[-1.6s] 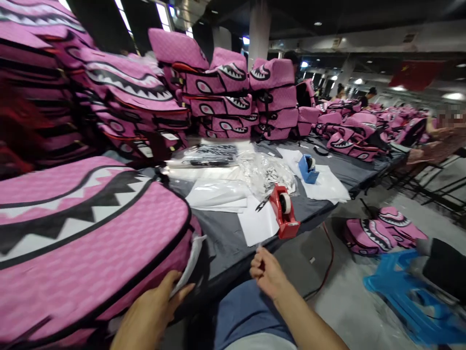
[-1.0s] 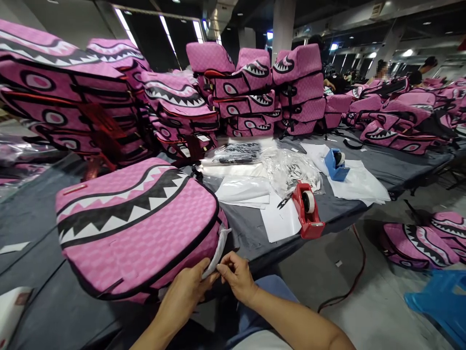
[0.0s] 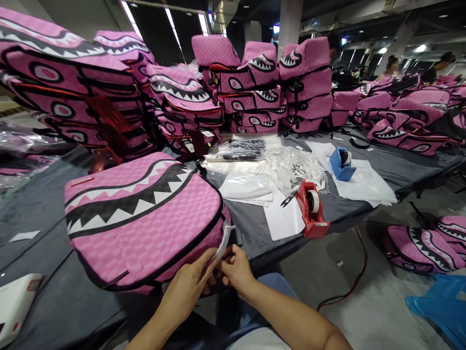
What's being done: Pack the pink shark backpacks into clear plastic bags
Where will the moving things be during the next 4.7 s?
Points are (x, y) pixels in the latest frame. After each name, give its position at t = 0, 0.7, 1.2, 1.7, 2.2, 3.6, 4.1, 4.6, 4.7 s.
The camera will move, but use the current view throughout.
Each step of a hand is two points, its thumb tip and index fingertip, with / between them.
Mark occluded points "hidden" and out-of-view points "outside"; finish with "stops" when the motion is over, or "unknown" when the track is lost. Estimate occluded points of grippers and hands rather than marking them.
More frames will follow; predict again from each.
pink shark backpack: (146, 224) (148, 223) (147, 221) (144, 221) (145, 225) (153, 221) (63, 272) (111, 262) (106, 258)
left hand: (215, 261)/(220, 255) (215, 266)/(222, 251) (196, 275)/(218, 253) (213, 271)/(217, 254) (215, 252)/(219, 258) (131, 245)/(120, 243) unknown
right hand: (209, 260)/(219, 258) (226, 259)/(217, 251) (226, 263)/(219, 264) (223, 229)/(225, 233) (224, 223)/(226, 225) (213, 235)/(213, 225) (128, 274)/(106, 265) (276, 226)/(283, 224) (275, 225)/(282, 226)

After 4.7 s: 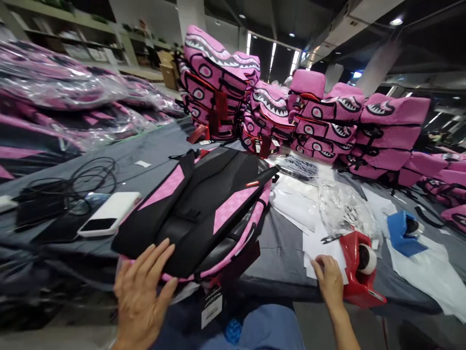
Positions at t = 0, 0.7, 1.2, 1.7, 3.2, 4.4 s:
white tissue paper sheet: (321, 255) (321, 253) (326, 252) (285, 303) (270, 307) (211, 297)
left hand: (170, 272)/(169, 247) (168, 294)/(174, 293) (189, 314)/(198, 307) (280, 305)/(275, 307) (213, 292)/(217, 273) unknown
right hand: (314, 261)/(315, 265) (314, 253)/(318, 262) (340, 250)/(337, 246) (296, 314)/(291, 288) (260, 298)/(262, 309) (206, 282)/(219, 286)

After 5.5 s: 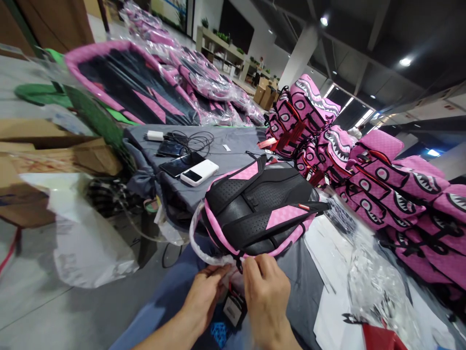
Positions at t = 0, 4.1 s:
right hand: (249, 261)/(243, 265) (279, 315)/(272, 332)

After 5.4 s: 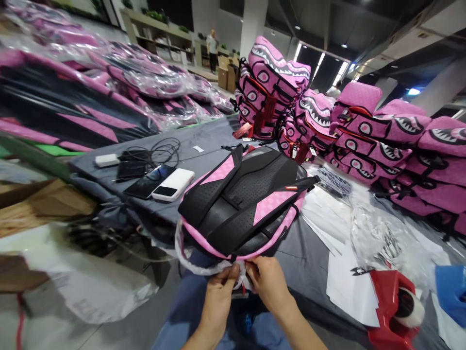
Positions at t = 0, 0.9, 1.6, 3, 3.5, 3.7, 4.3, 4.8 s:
left hand: (242, 264)/(242, 273) (235, 274)/(229, 269) (216, 273)/(212, 281) (221, 278)/(211, 278) (222, 279)/(211, 284) (222, 279)/(213, 277) (227, 284)/(214, 278) (233, 285)/(219, 279)
right hand: (248, 265)/(242, 270) (240, 265)/(242, 273) (225, 267)/(222, 279) (221, 270)/(220, 277) (223, 270)/(223, 275) (229, 271)/(228, 277) (233, 272)/(234, 275) (233, 278)/(237, 281)

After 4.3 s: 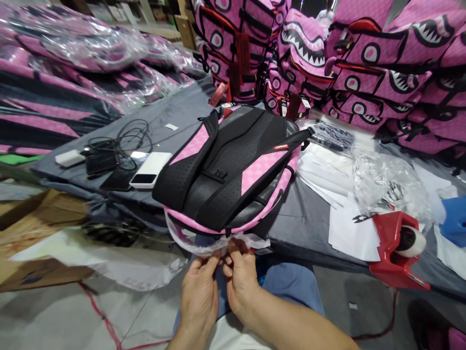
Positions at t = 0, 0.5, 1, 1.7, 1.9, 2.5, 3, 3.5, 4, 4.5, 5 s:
left hand: (225, 251)/(214, 248) (230, 251)/(220, 247) (216, 263)/(212, 257) (220, 247)/(226, 245) (218, 254)/(222, 245) (217, 252)/(220, 244) (220, 248)/(224, 243) (221, 247)/(224, 244) (229, 243)/(228, 243) (219, 251)/(222, 248) (219, 248)/(223, 241)
right hand: (227, 241)/(233, 243) (229, 246)/(238, 247) (234, 242)/(234, 249) (229, 252)/(235, 251) (225, 252)/(230, 245) (227, 251)/(228, 245) (233, 243)/(236, 250) (234, 245)/(234, 254) (234, 246)/(234, 251) (231, 245)/(231, 244) (237, 244)/(238, 246)

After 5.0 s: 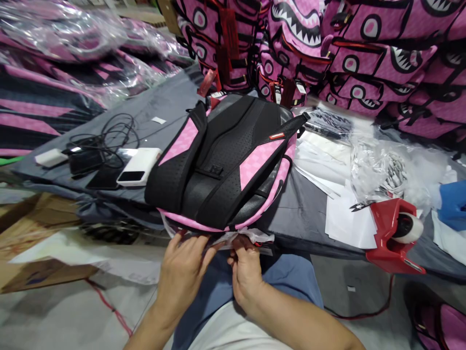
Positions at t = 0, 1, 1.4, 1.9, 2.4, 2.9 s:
left hand: (212, 244)/(217, 236) (217, 246)/(222, 239) (217, 248)/(221, 242) (219, 246)/(224, 244) (217, 251)/(229, 240) (214, 244)/(224, 242)
right hand: (232, 238)/(234, 240) (224, 244)/(226, 234) (212, 250)/(214, 252) (229, 240)/(228, 251) (233, 231)/(232, 245) (240, 251)/(235, 235)

